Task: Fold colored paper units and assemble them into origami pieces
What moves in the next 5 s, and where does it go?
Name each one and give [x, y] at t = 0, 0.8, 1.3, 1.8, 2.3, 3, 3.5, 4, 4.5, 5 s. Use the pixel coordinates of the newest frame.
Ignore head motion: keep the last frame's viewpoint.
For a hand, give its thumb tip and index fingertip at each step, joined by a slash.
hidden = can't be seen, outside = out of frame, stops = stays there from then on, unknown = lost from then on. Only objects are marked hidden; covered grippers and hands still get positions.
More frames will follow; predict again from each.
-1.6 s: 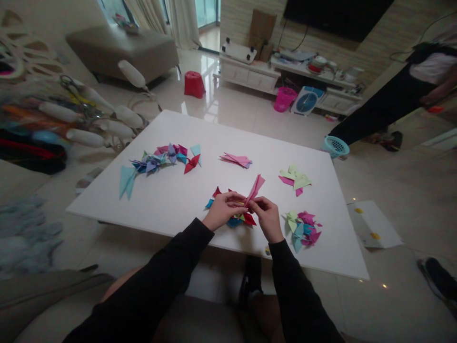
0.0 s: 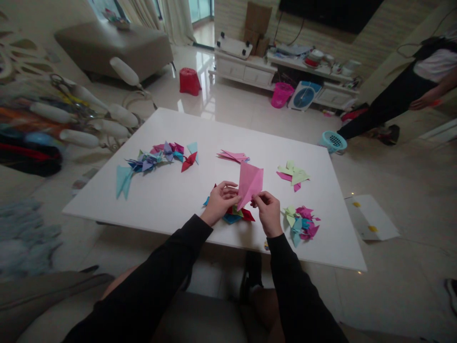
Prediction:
pink paper airplane: [249, 183] [246, 183] [257, 187] [241, 191] [237, 149] [233, 156] stops
light blue paper airplane: [193, 148] [193, 148] [193, 148] [193, 148] [193, 148] [192, 149] [209, 145] [239, 177] [241, 178] [248, 183]
left hand: [245, 199]/[237, 188] [243, 196]/[237, 194] [246, 202]/[244, 200] [217, 197]/[218, 193] [204, 183]/[208, 180] [200, 176]/[204, 175] [198, 176]/[202, 174] [237, 196]/[234, 186] [246, 194]/[243, 193] [247, 200]/[245, 197]
right hand: [252, 194]/[254, 201] [250, 194]/[251, 199] [253, 193]/[254, 198] [245, 192]/[250, 193] [237, 152]/[244, 154] [195, 162]/[199, 163] [204, 156]/[207, 159] [232, 202]/[236, 209] [244, 198]/[246, 200] [249, 199]/[251, 199]

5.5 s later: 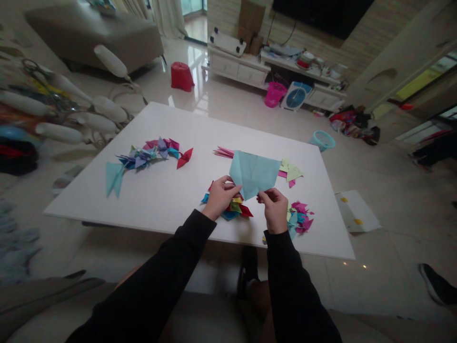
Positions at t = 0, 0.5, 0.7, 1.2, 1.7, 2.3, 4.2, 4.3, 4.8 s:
light blue paper airplane: [253, 173] [253, 204] [264, 201] [263, 180] [267, 186] [252, 186] [231, 154] stops
red paper crane: [184, 158] [184, 158] [184, 158] [184, 158] [184, 158] [184, 158] [197, 158] [216, 174] [246, 190]
left hand: [245, 186]/[238, 185] [244, 190]/[243, 192] [247, 194]/[249, 194] [254, 194]/[246, 188] [248, 194]/[241, 190] [232, 190]/[228, 184] [196, 162]/[196, 160] [195, 162]/[196, 160] [239, 195]/[243, 188]
right hand: [259, 190]/[261, 196] [258, 193]/[262, 193] [254, 195]/[257, 195] [256, 192]/[257, 193] [262, 187]/[263, 191] [257, 192]/[262, 183] [197, 162]/[202, 165] [216, 174]/[220, 178] [252, 191]/[255, 195]

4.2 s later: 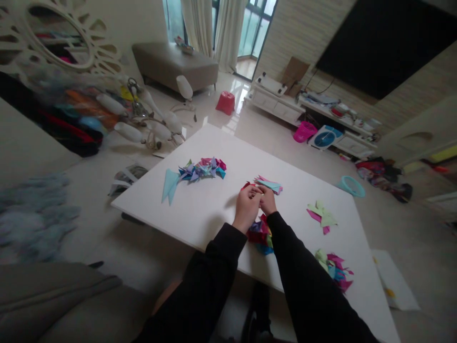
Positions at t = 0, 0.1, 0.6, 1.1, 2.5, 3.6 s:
red paper crane: [248, 186] [265, 206] [298, 233] [302, 235] [301, 233] [320, 244]
left hand: [260, 195]/[261, 194] [261, 195]/[263, 194] [294, 237]/[297, 231] [305, 242]/[298, 235] [295, 231]/[290, 220] [284, 218]/[282, 216]
right hand: [251, 191]/[254, 194] [269, 208]/[271, 212] [307, 236]/[308, 241] [314, 238]/[314, 236] [310, 235]/[308, 236] [329, 247]/[326, 246]

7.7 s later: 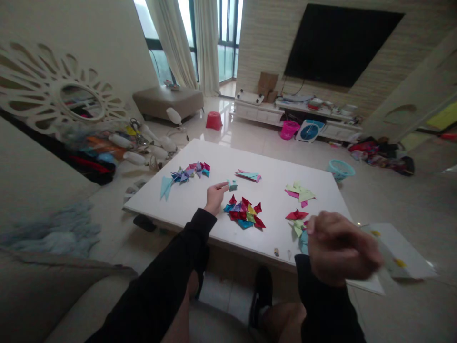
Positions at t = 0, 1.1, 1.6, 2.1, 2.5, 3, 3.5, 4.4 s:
light blue paper crane: [232, 185] [260, 205] [262, 204] [263, 205] [261, 205] [258, 200] [260, 201] [293, 233]
left hand: [230, 186]/[228, 183] [256, 202]/[257, 202] [258, 202]/[257, 196] [259, 203]/[257, 204] [255, 202]/[257, 206] [254, 205]/[256, 203] [257, 209]/[257, 205] [248, 204]/[251, 203]
right hand: [357, 242]/[322, 247] [270, 205]/[269, 204] [263, 207]/[262, 208] [264, 206]/[264, 207] [264, 207]/[263, 206] [266, 206]/[271, 202] [263, 205]/[263, 208] [300, 238]/[294, 236]

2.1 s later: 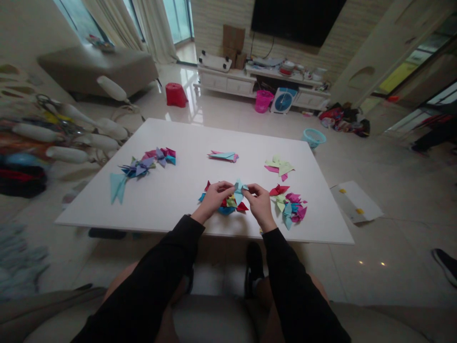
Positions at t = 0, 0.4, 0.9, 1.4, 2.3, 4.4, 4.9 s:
light blue paper crane: [239, 191] [236, 191] [233, 185] [235, 187] [276, 212] [282, 219] [282, 219]
light blue paper airplane: [116, 185] [116, 185] [116, 185] [116, 185] [116, 185] [117, 185] [100, 186]
left hand: [236, 188]/[234, 189] [232, 186]/[234, 190] [232, 190]/[233, 188] [236, 194]/[235, 190] [225, 191]/[227, 189] [117, 203]/[110, 200] [114, 192]/[103, 194]
right hand: [243, 189]/[242, 190] [242, 191]/[241, 190] [245, 190]/[250, 184] [241, 190]/[242, 192] [283, 214]/[277, 213] [247, 205]/[246, 206] [246, 206]/[245, 206]

